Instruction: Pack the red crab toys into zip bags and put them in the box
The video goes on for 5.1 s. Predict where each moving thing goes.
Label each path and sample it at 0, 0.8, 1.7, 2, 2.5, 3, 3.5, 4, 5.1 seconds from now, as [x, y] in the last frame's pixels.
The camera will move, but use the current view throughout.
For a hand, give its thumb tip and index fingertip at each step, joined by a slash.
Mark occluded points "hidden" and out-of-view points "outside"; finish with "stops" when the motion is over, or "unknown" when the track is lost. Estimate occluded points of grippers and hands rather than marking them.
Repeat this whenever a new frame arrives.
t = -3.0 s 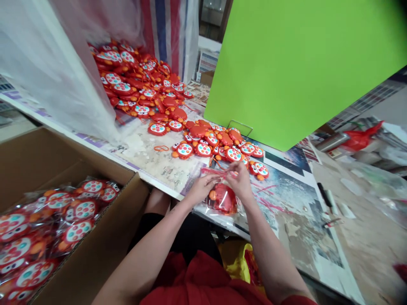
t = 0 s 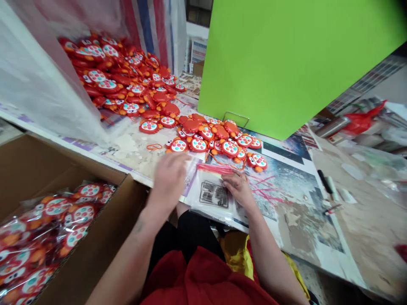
red crab toy: [257, 160] [256, 162] [243, 162] [246, 168] [230, 171] [223, 177] [218, 195] [220, 191] [214, 195]
clear zip bag: [214, 191] [219, 191] [221, 191] [221, 192] [223, 193] [220, 191] [217, 194] [219, 191] [214, 198]
left hand: [183, 165]/[189, 159] [219, 180]/[216, 176] [220, 179]/[220, 180] [218, 176]/[218, 162] [223, 181]/[221, 180] [219, 175]/[220, 177] [223, 174]/[223, 175] [217, 172]/[212, 173] [211, 174]/[216, 174]
right hand: [225, 181]/[221, 179] [247, 169]/[256, 159] [238, 167]/[242, 161] [241, 174]/[243, 166] [236, 167]/[232, 163] [231, 172]/[227, 166] [234, 171]/[233, 159] [236, 170]/[236, 159] [210, 170]/[202, 157]

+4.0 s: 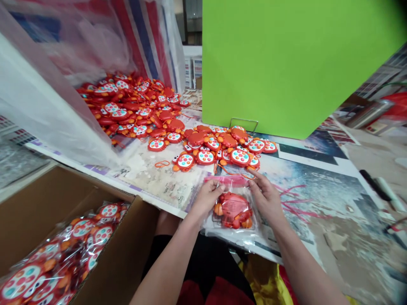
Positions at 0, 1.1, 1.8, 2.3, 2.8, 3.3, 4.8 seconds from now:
red crab toy: [233, 209] [225, 214] [232, 208] [231, 208] [232, 208] [233, 207] [234, 211]
clear zip bag: [233, 208] [227, 217] [233, 207] [232, 208] [233, 205] [233, 206] [234, 210]
left hand: [227, 186]/[223, 187] [221, 189]/[227, 188] [223, 189]/[225, 182] [222, 190]/[227, 182] [223, 189]/[226, 184] [223, 189]/[226, 183] [223, 196]/[221, 191]
right hand: [250, 182]/[248, 169] [220, 184]/[209, 171] [252, 177]/[254, 173] [236, 175]/[239, 177] [331, 197]/[331, 178] [246, 191]/[245, 191] [254, 193]/[251, 188]

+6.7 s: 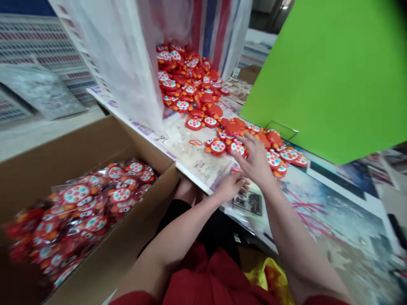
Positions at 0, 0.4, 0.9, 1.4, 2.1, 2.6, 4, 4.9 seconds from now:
red crab toy: [273, 159] [272, 159] [290, 176] [281, 180] [260, 187] [257, 191] [253, 205] [254, 203]
clear zip bag: [249, 200] [253, 196] [256, 199] [259, 197] [257, 196] [259, 195] [254, 203] [256, 200]
right hand: [233, 152]/[237, 137] [264, 164]/[273, 156] [295, 176]/[292, 171] [287, 185]/[283, 179] [266, 178]/[257, 176] [271, 183]/[268, 175] [251, 175]/[244, 165] [259, 176]/[258, 167]

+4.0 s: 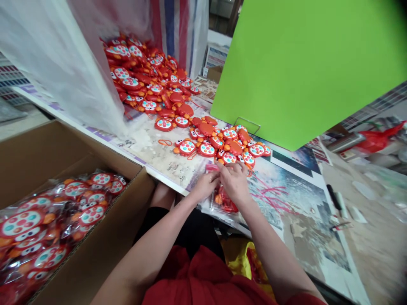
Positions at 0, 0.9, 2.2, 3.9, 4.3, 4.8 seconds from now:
left hand: [220, 179]/[227, 177] [222, 180]/[228, 179] [222, 178]/[227, 177] [228, 181]/[230, 181] [231, 186]/[227, 182] [230, 185]/[228, 183]
right hand: [222, 172]/[215, 163] [230, 172]/[228, 163] [251, 189]/[251, 187] [243, 188]/[239, 185] [238, 161]/[238, 153] [231, 151]/[234, 146]

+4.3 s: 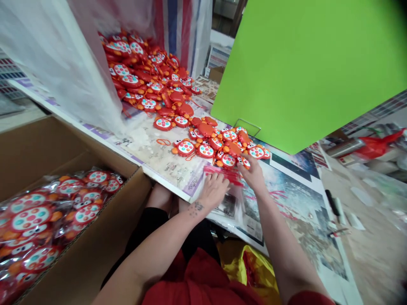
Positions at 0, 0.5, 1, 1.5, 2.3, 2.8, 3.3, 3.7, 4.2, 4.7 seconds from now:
red crab toy: [233, 148] [234, 149] [251, 170] [245, 182] [244, 195] [243, 175] [234, 187] [234, 184] [229, 199] [228, 197]
left hand: [229, 189]/[226, 185] [228, 187]/[227, 185] [227, 184]/[227, 182] [224, 182]/[225, 181] [230, 187]/[235, 178] [234, 191]/[231, 190] [234, 186]/[232, 186] [230, 181]/[230, 182] [233, 182]/[233, 179] [221, 178]/[220, 182]
right hand: [237, 164]/[238, 155] [230, 153]/[234, 148] [268, 174]/[255, 170] [253, 179]/[253, 178] [249, 188]/[249, 181] [251, 178]/[255, 173] [242, 179]/[236, 177] [243, 182]/[239, 177] [247, 180]/[247, 172] [248, 179]/[247, 173]

